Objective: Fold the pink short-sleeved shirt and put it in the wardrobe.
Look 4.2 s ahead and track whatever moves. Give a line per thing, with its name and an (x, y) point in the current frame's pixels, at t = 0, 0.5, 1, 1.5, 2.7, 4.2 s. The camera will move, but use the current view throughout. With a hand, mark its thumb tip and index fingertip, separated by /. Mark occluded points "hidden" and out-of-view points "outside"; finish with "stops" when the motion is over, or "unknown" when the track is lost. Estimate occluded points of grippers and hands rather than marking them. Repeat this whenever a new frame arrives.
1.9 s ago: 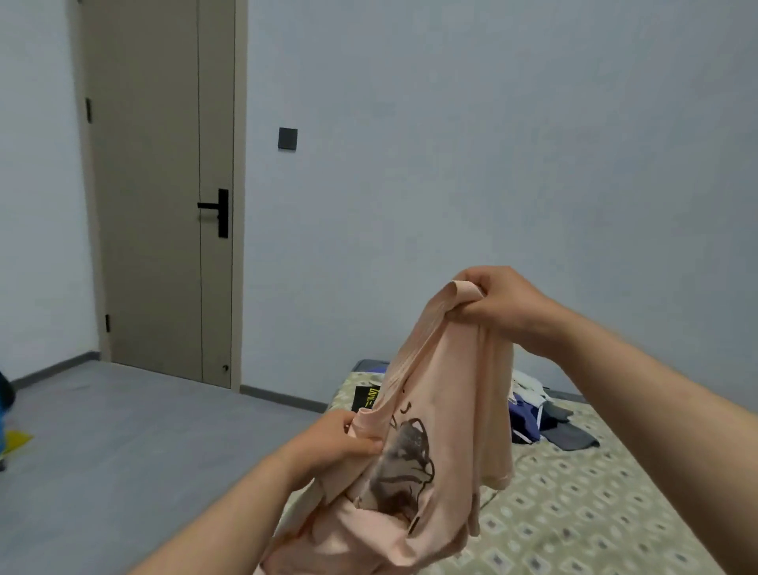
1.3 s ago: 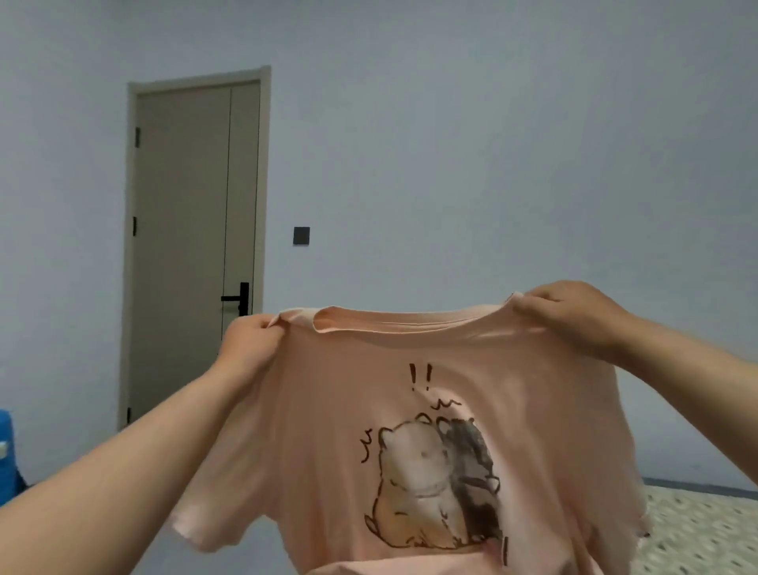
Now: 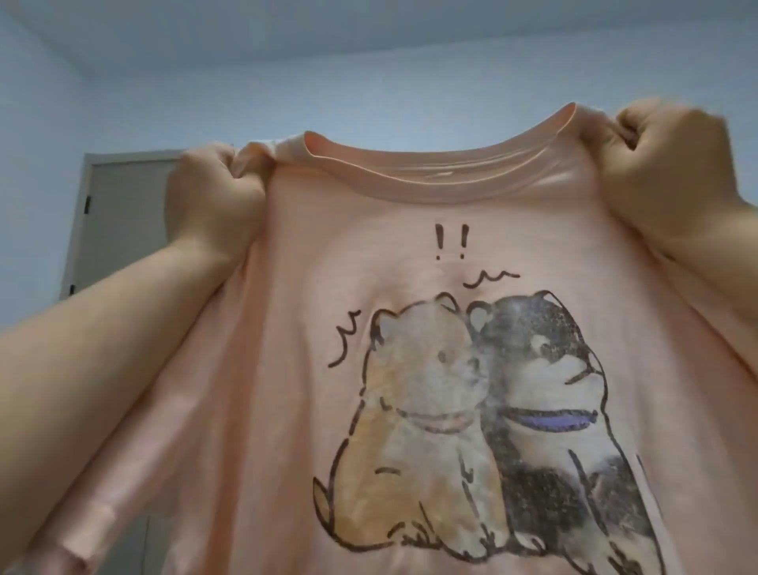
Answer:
pink short-sleeved shirt: (438, 391) outside outside outside outside outside
left hand: (259, 143)/(233, 194) outside outside outside outside outside
right hand: (581, 113)/(636, 163) outside outside outside outside outside

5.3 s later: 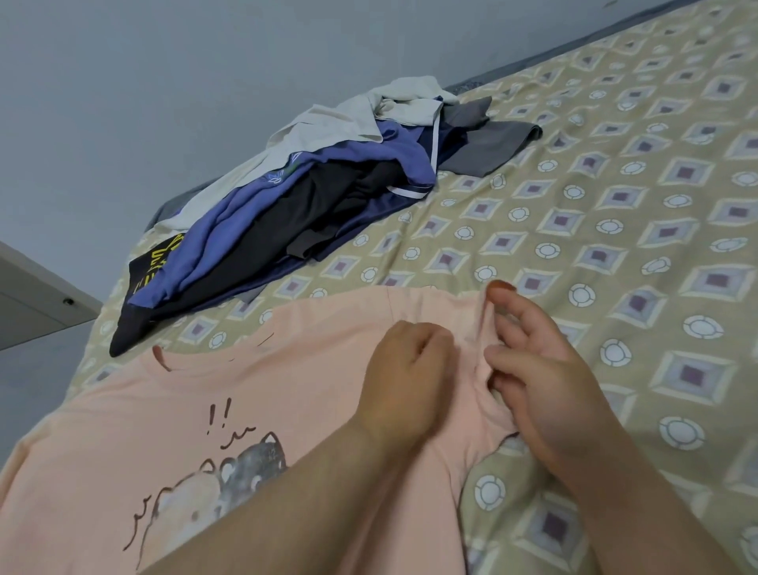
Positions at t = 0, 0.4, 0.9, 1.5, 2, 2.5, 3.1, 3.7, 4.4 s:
pink short-sleeved shirt: (249, 462) (267, 488) (275, 494) (255, 508) (227, 521) (220, 551) (220, 551) (174, 550) outside
left hand: (448, 331)/(445, 363) (422, 335)/(426, 330) (361, 317)/(356, 319) (331, 355)/(323, 354) (341, 444)/(317, 365) (352, 438)/(315, 361) outside outside outside
right hand: (481, 355)/(479, 292) (494, 365)/(482, 333) (426, 446)/(370, 433) (366, 466)/(386, 455) (374, 460)/(391, 394) (355, 456)/(374, 366) outside/(45, 496) outside/(105, 511) outside/(101, 508)

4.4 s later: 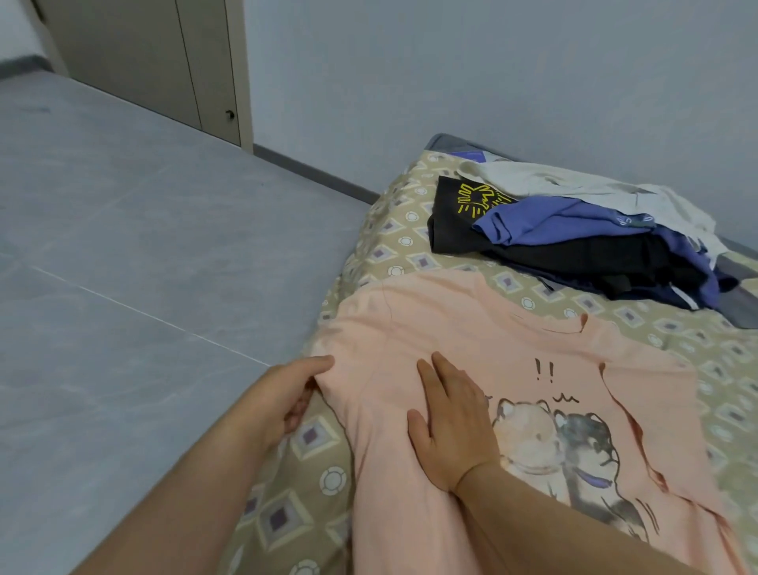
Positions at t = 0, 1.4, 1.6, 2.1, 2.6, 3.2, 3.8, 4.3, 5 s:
pink short-sleeved shirt: (533, 456) (536, 464) (544, 466) (539, 472) (553, 479) outside outside hidden outside
left hand: (333, 361)/(324, 381) (346, 315)/(325, 271) (391, 338)/(397, 279) (411, 439)/(389, 382) (426, 443)/(398, 374) outside/(363, 503) outside unknown
right hand: (413, 410)/(422, 366) (413, 408)/(422, 363) (422, 405)/(422, 363) (443, 355)/(447, 335) (452, 393)/(456, 344) outside outside unknown

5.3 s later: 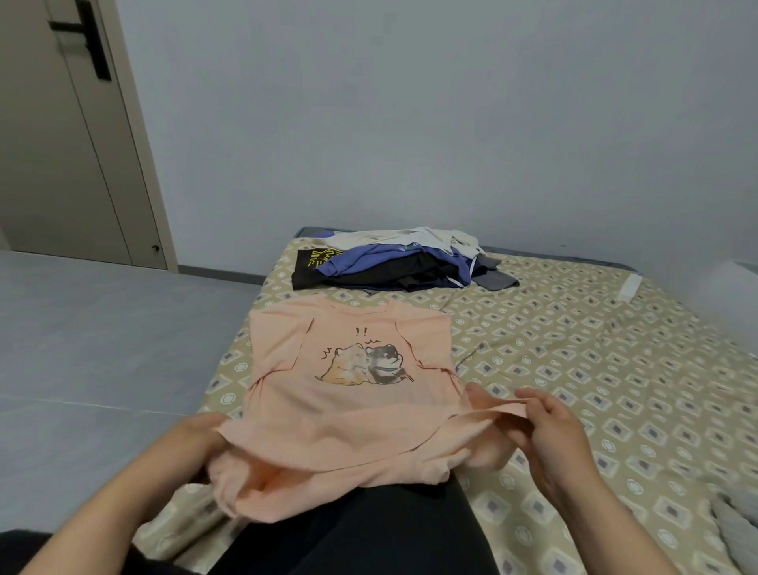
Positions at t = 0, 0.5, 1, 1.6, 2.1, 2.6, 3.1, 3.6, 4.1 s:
pink short-sleeved shirt: (355, 409) (352, 391) (357, 384) (357, 425) (357, 400) (355, 389) (349, 365) (348, 355) (346, 349)
right hand: (526, 404)/(512, 394) (512, 409)/(511, 368) (646, 409)/(603, 393) (635, 436)/(627, 427) (625, 431)/(603, 417) (562, 375)/(554, 367) (500, 325)/(484, 325) (458, 299)/(449, 299) (426, 312)/(439, 301)

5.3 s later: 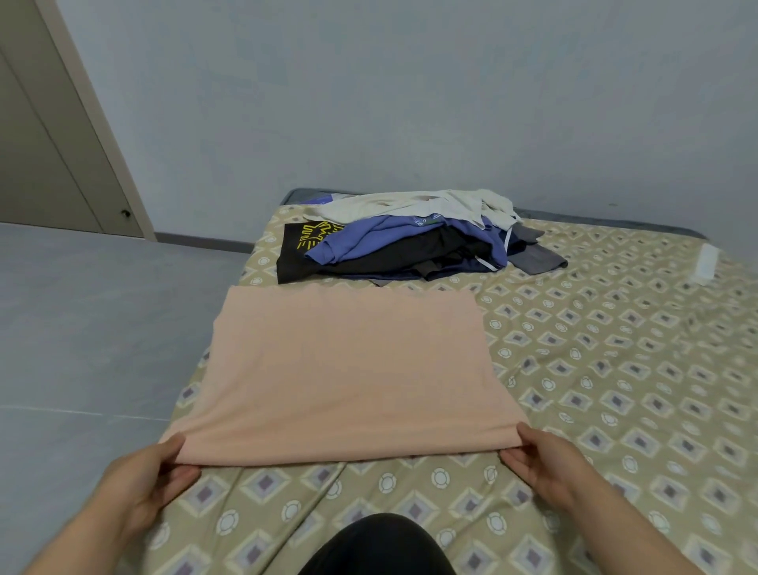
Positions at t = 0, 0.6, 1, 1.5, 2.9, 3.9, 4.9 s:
pink short-sleeved shirt: (349, 373) (338, 374) (316, 462) (331, 427) (275, 398) (270, 387) (268, 396)
left hand: (183, 446)/(184, 449) (71, 372)/(69, 368) outside (132, 310)/(147, 306) (250, 461)/(243, 443) (218, 326)/(217, 328) (178, 435)/(167, 439)
right hand: (513, 433)/(508, 435) (577, 352)/(577, 352) (631, 283)/(629, 288) (500, 305)/(497, 306) (327, 374)/(329, 326) (231, 415)/(229, 392) (226, 410)/(224, 386)

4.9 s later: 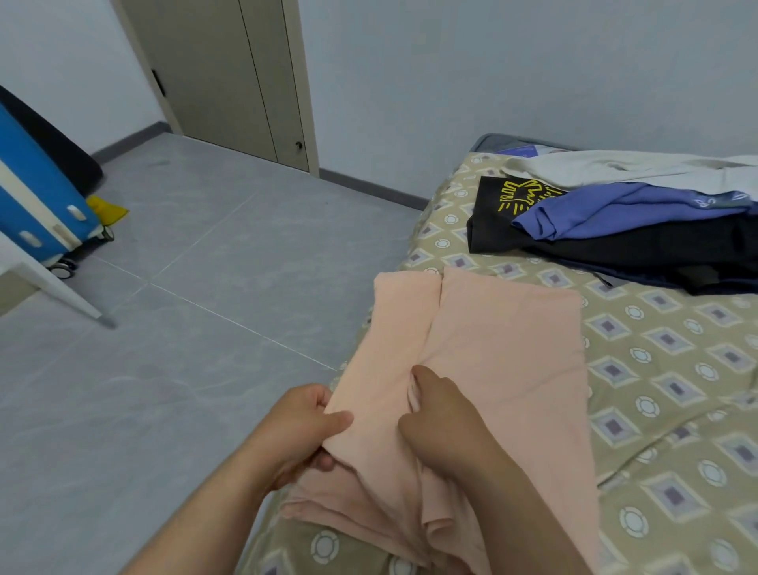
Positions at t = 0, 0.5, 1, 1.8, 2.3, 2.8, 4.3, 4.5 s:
pink short-sleeved shirt: (462, 409) (467, 406) (441, 400) (429, 407) (432, 405) (432, 417) (399, 519) (401, 496)
left hand: (350, 416)/(339, 418) (444, 336)/(421, 345) (393, 319)/(401, 307) (344, 384)/(331, 387) (373, 322)/(378, 341) (325, 448)/(318, 473) (284, 546)/(286, 516) (310, 467)/(302, 475)
right hand: (413, 413)/(407, 374) (417, 437)/(423, 429) (354, 420)/(350, 394) (414, 405)/(409, 407) (423, 392)/(418, 401) (506, 422)/(518, 408) (520, 535)/(520, 538) (504, 483)/(502, 495)

